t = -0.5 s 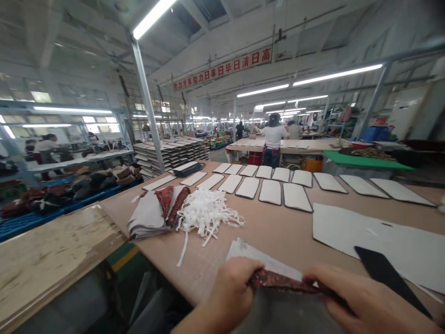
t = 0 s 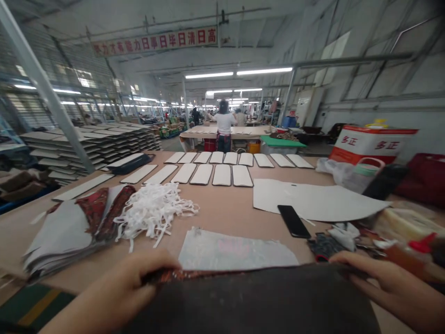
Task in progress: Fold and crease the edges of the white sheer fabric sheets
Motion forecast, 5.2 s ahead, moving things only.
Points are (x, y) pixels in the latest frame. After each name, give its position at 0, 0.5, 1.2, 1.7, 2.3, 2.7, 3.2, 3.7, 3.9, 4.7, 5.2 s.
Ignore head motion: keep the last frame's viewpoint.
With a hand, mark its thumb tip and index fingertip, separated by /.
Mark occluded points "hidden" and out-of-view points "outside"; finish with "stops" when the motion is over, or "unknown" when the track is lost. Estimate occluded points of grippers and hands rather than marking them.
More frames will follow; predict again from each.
red patterned fabric sheets with white sheer backing: (254, 304) (231, 282) (234, 290) (237, 304) (241, 307) (258, 330) (249, 304) stops
narrow white fabric strip: hidden hidden hidden hidden hidden hidden hidden hidden (194, 230) (239, 253) (247, 267)
left hand: (161, 282)/(177, 270) (197, 232)/(196, 224) (222, 281)/(222, 263) (192, 261)/(189, 247) (195, 261)/(184, 257) (205, 269)/(195, 250) (211, 276)/(213, 259) (191, 217)/(194, 218) (221, 241)/(224, 244) (252, 260)/(255, 276) (219, 243)/(220, 246)
right hand: (343, 275)/(330, 268) (289, 248)/(283, 237) (264, 310)/(261, 290) (302, 297)/(304, 282) (301, 291)/(311, 302) (313, 291)/(318, 275) unknown

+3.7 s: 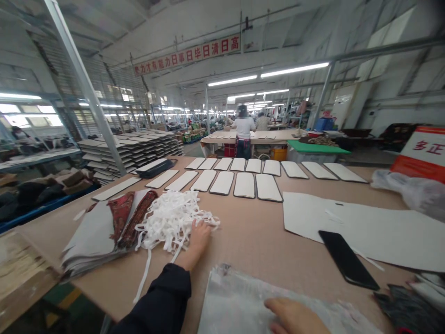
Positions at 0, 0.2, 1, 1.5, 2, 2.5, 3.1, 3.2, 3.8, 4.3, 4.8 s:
narrow white fabric strip: hidden (215, 252) (280, 305) (288, 324) (283, 319) (278, 311) (276, 298) (276, 298) (275, 293) (277, 291) (280, 291)
left hand: (211, 234)/(214, 235) (248, 274)/(251, 277) (298, 324)/outside (246, 282)/(247, 284) (229, 278)/(229, 277) (225, 279)/(223, 283) (222, 277)/(222, 282) (222, 278)/(222, 283) (223, 278)/(223, 283) (225, 288)/(238, 278) (234, 287)/(255, 286)
right hand: (271, 313)/(258, 301) (257, 289)/(240, 257) outside outside outside outside/(343, 332) (339, 324)/outside (336, 321)/(339, 332) (334, 316)/(338, 326) (338, 310)/(338, 316) (338, 314)/(335, 316)

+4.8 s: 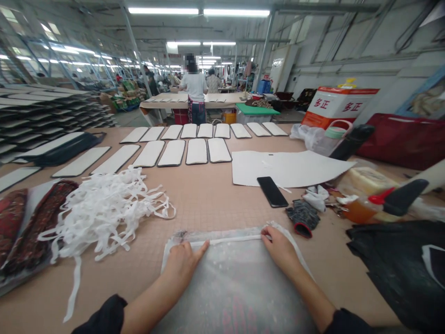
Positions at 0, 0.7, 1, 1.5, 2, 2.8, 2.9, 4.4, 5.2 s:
red patterned fabric sheets with white sheer backing: (233, 289) (233, 289) (233, 289) (233, 289) (233, 289) (233, 289) (233, 289) (244, 274) (236, 274)
left hand: (187, 255)/(207, 244) (235, 247)/(240, 241) (239, 246)/(248, 236) (248, 243)/(257, 235) (226, 254)/(232, 243) (182, 270)/(196, 250) (182, 265)/(196, 249) (280, 231)/(279, 233) (278, 236)/(280, 229)
right hand: (265, 236)/(263, 238) (274, 233)/(270, 233) (285, 231)/(281, 228) (284, 229)/(281, 228) (272, 248)/(260, 237) (263, 251)/(250, 241) (276, 248)/(264, 237) (287, 231)/(283, 219) (281, 225)/(279, 227)

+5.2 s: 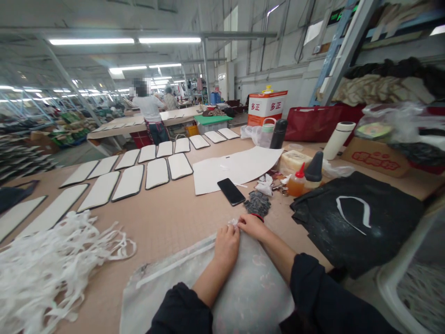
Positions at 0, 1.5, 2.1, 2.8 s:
red patterned fabric sheets with white sheer backing: (216, 289) (218, 291) (216, 298) (219, 298)
left hand: (236, 236)/(238, 228) (215, 249)/(218, 249) (192, 257)/(196, 258) (200, 257)/(202, 259)
right hand: (239, 224)/(239, 226) (238, 241)/(230, 238) (214, 248)/(214, 251) (224, 252)/(217, 247)

